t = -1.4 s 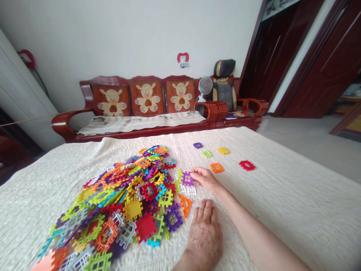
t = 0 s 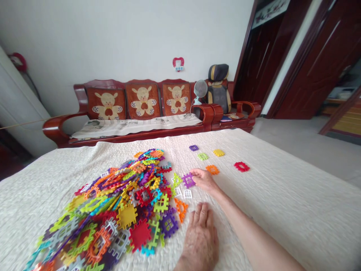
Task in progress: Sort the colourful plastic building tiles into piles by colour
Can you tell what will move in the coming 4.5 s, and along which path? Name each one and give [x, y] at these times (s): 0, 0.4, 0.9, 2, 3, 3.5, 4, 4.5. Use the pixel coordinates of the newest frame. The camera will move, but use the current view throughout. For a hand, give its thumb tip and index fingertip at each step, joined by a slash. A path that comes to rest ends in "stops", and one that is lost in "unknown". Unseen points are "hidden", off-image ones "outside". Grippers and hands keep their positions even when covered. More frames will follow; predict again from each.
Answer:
purple window tile: [188, 180] [188, 181] [188, 180] [190, 179] [186, 156] [187, 157] [243, 171] [235, 155]
left hand: [215, 226]/[212, 209] [215, 226]/[212, 208] [215, 226]/[211, 208] [216, 226]/[212, 208] [216, 224]/[211, 209] [214, 224]/[211, 210] [210, 225]/[210, 211] [207, 223]/[209, 212]
right hand: [193, 178]/[189, 172] [187, 186]/[188, 176] [191, 186]/[187, 173] [193, 183]/[187, 173] [189, 159]/[186, 161] [188, 159]/[188, 157] [245, 176]/[243, 172] [238, 157]/[238, 155]

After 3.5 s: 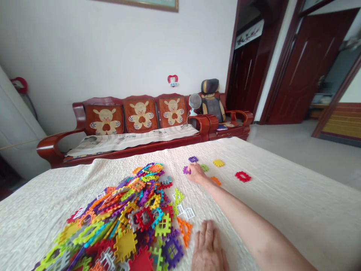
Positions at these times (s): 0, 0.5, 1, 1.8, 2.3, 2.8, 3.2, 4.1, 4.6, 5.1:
purple window tile: [187, 170] [246, 182] [236, 164] stops
red open-frame tile: [143, 218] [143, 218] [143, 218] [143, 218] [143, 218] [143, 218] [143, 218] [161, 196] [170, 199] [202, 201]
orange triangle tile: [185, 230] [185, 230] [185, 230] [185, 230] [177, 224] [173, 227] [168, 229] stops
left hand: [223, 246]/[218, 229] [218, 248]/[217, 230] [215, 245]/[215, 231] [219, 248]/[217, 230] [214, 243]/[199, 216] [206, 242]/[194, 216] [199, 237]/[192, 216] [201, 237]/[199, 216] [201, 236]/[193, 214] [198, 237]/[192, 218]
right hand: [189, 172]/[189, 170] [249, 187]/[246, 183] [239, 167]/[238, 165] [218, 179]/[214, 178] [180, 198]/[173, 189] [180, 201]/[172, 196] [178, 204]/[171, 199] [161, 209]/[159, 203] [176, 199]/[172, 196] [206, 197]/[202, 194]

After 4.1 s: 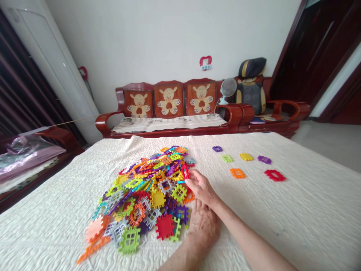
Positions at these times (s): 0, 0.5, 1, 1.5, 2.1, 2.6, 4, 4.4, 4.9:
red open-frame tile: [186, 172] [193, 176] [221, 186] [221, 185] [220, 185] [241, 174] [278, 175] stops
left hand: [217, 212]/[216, 196] [216, 211]/[212, 194] [213, 211]/[210, 197] [212, 211]/[209, 196] [211, 211]/[208, 196] [209, 210]/[208, 197] [210, 211]/[209, 197] [211, 212]/[211, 201] [180, 207]/[181, 193]
right hand: [185, 181]/[184, 177] [198, 177]/[194, 174] [226, 184]/[222, 180] [217, 188]/[221, 180] [219, 189]/[221, 180] [240, 180]/[242, 169] [277, 182]/[274, 169] [220, 194]/[212, 183] [217, 193]/[210, 188]

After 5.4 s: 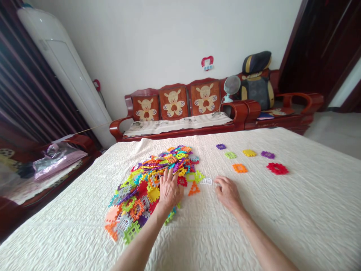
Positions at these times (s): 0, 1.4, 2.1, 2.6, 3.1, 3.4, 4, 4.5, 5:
dark purple open-frame tile: hidden [189, 182] [197, 189] [198, 192] [198, 192] [195, 188] [197, 192] stops
orange triangle tile: [194, 189] [194, 189] [194, 189] [205, 203] [206, 219] stops
left hand: [179, 184]/[178, 173] [173, 184]/[176, 179] [197, 199]/[202, 197] [196, 200]/[202, 196] [192, 196]/[198, 193] [191, 190]/[190, 181] [193, 191]/[195, 182] [189, 192]/[194, 181] [184, 190]/[189, 186]
right hand: [220, 186]/[213, 182] [219, 186]/[213, 181] [217, 189]/[207, 189] [216, 189]/[207, 188] [215, 189]/[207, 190] [215, 189]/[207, 189] [208, 193]/[202, 185] [199, 204]/[196, 185] [198, 201]/[195, 188]

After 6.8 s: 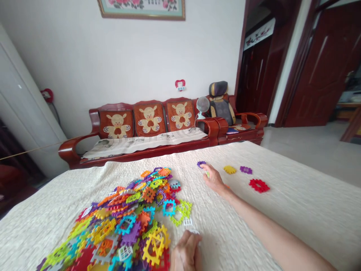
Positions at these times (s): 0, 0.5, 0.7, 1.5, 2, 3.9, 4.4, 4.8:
solid purple tile: [131, 233] [131, 233] [131, 233] [131, 233] [133, 235] hidden hidden [243, 169]
right hand: [205, 175]/[200, 167] [194, 213]/[182, 205] [193, 215]/[181, 211] [148, 234]/[146, 220] [133, 249]/[137, 222] unknown

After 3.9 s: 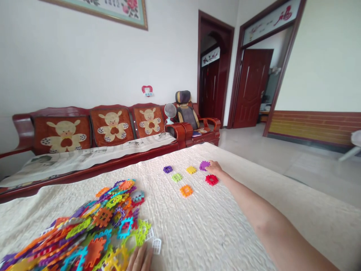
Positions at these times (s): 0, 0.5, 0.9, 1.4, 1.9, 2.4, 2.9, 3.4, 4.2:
orange triangle tile: hidden hidden hidden hidden hidden [122, 260] [119, 256] [116, 252] [116, 252]
lime green triangle tile: [144, 229] [144, 229] [144, 229] [144, 229] [140, 222] [133, 216] [134, 213] stops

